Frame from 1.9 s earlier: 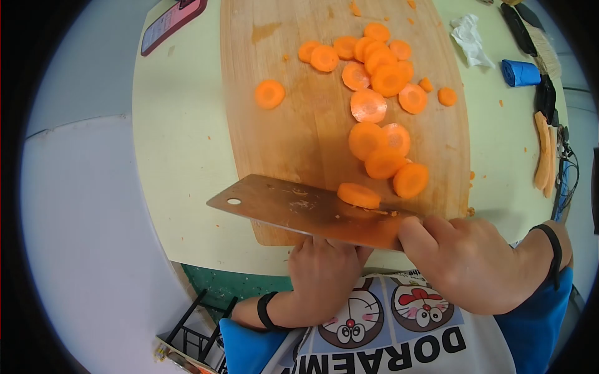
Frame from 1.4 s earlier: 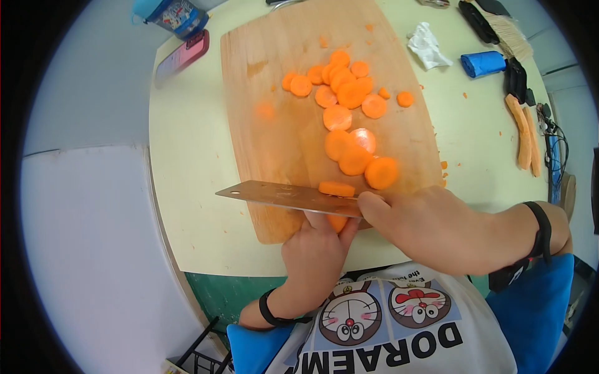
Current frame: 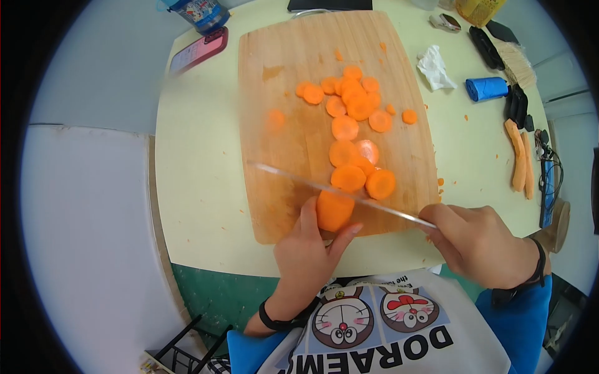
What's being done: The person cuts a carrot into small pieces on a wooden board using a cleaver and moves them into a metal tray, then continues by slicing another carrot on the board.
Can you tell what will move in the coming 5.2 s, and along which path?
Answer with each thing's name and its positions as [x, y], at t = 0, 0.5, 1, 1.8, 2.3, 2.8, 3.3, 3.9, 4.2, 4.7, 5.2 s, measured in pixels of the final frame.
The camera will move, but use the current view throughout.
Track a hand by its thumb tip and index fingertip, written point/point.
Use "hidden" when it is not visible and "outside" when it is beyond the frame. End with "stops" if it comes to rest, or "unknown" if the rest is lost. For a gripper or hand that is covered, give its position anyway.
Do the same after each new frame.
steel cleaver: [342, 194] [337, 194] [353, 183] [345, 187] [346, 181] [320, 189] [319, 225] [335, 194] [337, 199] [352, 188] [358, 195]
thick carrot end piece: [334, 210] [331, 212] [325, 208] [316, 206] [317, 206] [316, 207] [316, 207] [334, 221] [328, 217] [347, 213] [337, 212]
left hand: [357, 227]/[314, 201] [348, 228]/[313, 202] [331, 224]/[306, 208] [314, 215]/[296, 195] [329, 225]/[296, 191] [325, 227]/[287, 200] [170, 278]/[193, 248] [340, 243]/[320, 208] [335, 233]/[309, 211] [354, 236]/[332, 206] [347, 236]/[319, 207]
right hand: [437, 240]/[432, 223] [441, 241]/[428, 225] [441, 232]/[439, 221] [440, 231]/[432, 219] [437, 225]/[428, 210] [431, 226]/[426, 208] [433, 240]/[425, 221] [448, 226]/[441, 212] [446, 233]/[438, 219] [449, 232]/[446, 219] [453, 237]/[449, 223]

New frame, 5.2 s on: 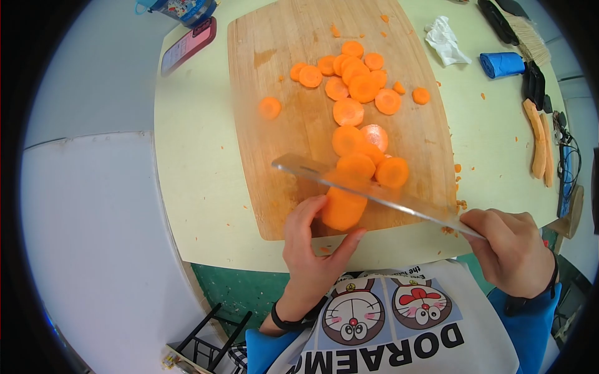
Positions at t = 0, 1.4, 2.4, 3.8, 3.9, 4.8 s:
steel cleaver: [365, 190] [347, 238] [346, 227] [328, 205] [307, 198] [348, 141]
left hand: [356, 231]/[324, 203] [300, 260]/[289, 202] [302, 221]/[297, 199] [350, 218]/[335, 204] [351, 217]/[334, 202] [357, 225]/[319, 218]
right hand: [471, 237]/[468, 224] [444, 268]/[441, 248] [443, 264]/[443, 249] [420, 260]/[417, 240] [406, 250]/[403, 233] [441, 215]/[449, 207]

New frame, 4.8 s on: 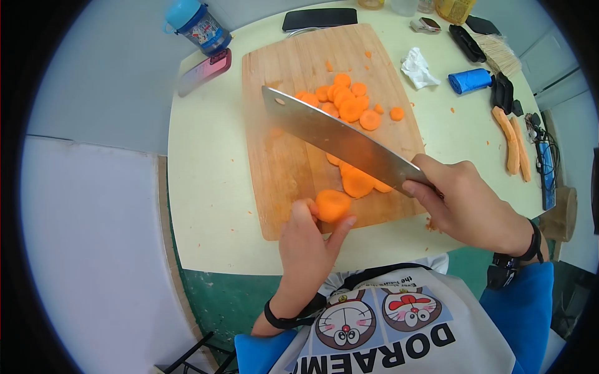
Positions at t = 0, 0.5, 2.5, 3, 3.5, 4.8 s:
steel cleaver: [337, 138] [358, 153] hidden [488, 59] [491, 77] [381, 186]
thick carrot end piece: [331, 206] [312, 209] hidden [329, 222] [306, 209] [264, 243]
left hand: [348, 220]/[316, 213] [326, 214]/[299, 195] unknown
right hand: [412, 189]/[418, 183] [432, 200]/[438, 192] unknown

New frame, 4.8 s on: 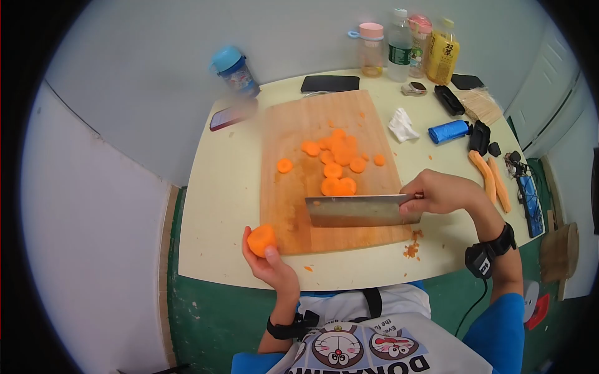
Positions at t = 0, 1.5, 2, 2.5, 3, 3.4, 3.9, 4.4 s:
steel cleaver: [360, 210] [361, 210] [360, 212] [365, 213] [368, 215] [372, 216] [374, 213] [391, 160]
thick carrot end piece: [261, 240] [300, 236] [304, 233] stops
left hand: [263, 244]/[245, 228] [309, 244]/[287, 224] [317, 243]/[290, 220] [319, 249]/[292, 224] [315, 248]/[292, 222] [319, 249]/[292, 224] [269, 232]/[249, 213] [312, 173]/[312, 156]
right hand: [403, 212]/[410, 209] [406, 213]/[417, 211] [408, 222]/[417, 217] [413, 224]/[413, 215] [412, 210]/[401, 195] [414, 212]/[405, 197] [426, 210]/[416, 192] [441, 193]/[436, 179]

